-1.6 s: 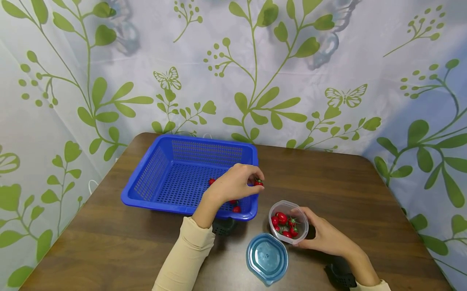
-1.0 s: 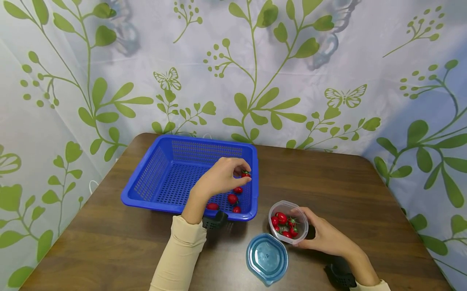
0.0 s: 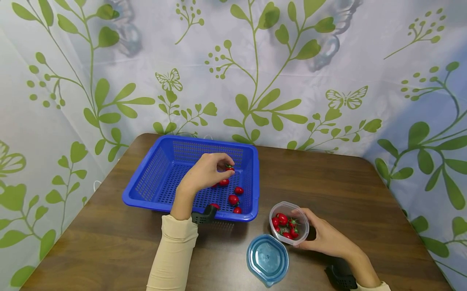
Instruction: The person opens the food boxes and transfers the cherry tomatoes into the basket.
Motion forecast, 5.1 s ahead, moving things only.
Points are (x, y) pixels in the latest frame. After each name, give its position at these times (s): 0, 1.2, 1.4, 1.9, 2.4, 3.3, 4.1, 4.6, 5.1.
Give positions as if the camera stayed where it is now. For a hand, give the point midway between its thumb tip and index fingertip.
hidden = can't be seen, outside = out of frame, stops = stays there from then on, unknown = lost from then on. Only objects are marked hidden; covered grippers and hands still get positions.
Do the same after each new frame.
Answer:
red cherry tomato: (230, 169) (216, 189) stops
left hand: (237, 171) (240, 171) (243, 171) (252, 174) (260, 179) (281, 196) (292, 208) (297, 216) (299, 220)

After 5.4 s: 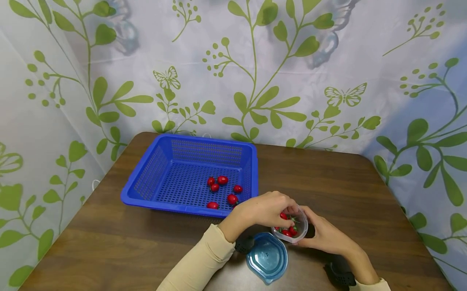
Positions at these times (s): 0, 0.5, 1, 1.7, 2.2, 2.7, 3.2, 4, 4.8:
left hand: (298, 220) (302, 225) (301, 233) (301, 235) (299, 232) (300, 233) (299, 236) (299, 236) (304, 226)

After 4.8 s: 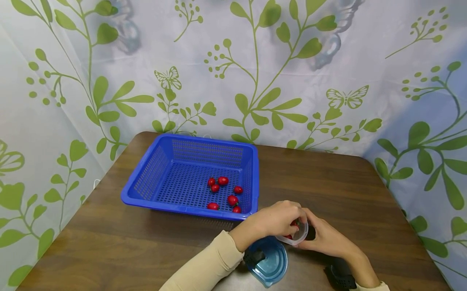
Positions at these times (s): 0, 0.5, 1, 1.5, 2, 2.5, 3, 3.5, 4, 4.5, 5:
red cherry tomato: (294, 224) (291, 217) (288, 209) (283, 202) (275, 195) (265, 186) (256, 180) (247, 176) (238, 174) (232, 174) (221, 195)
left hand: (305, 228) (302, 221) (300, 214) (293, 207) (284, 199) (274, 189) (264, 183) (254, 180) (245, 179) (240, 178) (239, 178)

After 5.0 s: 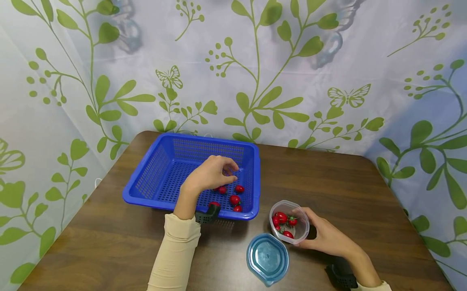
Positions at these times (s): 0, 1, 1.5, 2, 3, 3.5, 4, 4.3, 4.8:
left hand: (240, 177) (264, 181) (279, 190) (292, 202) (304, 220) (307, 228) (303, 231) (302, 231) (301, 234)

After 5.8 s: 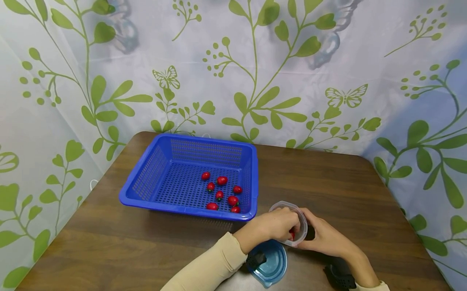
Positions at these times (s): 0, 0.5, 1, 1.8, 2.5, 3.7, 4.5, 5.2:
red cherry tomato: hidden (293, 232) (293, 227) (287, 208) (267, 188) (240, 175) (233, 173) (222, 192)
left hand: (297, 240) (298, 237) (302, 230) (296, 211) (276, 190) (246, 175) (240, 174) (241, 174)

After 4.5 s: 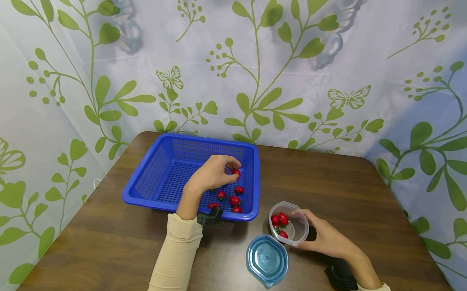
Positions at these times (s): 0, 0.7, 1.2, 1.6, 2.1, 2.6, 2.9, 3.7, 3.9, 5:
red cherry tomato: (236, 173) (224, 192) stops
left hand: (242, 174) (243, 174) (247, 173) (256, 176) (270, 185) (284, 197) (292, 203) (303, 213) (303, 214) (300, 226)

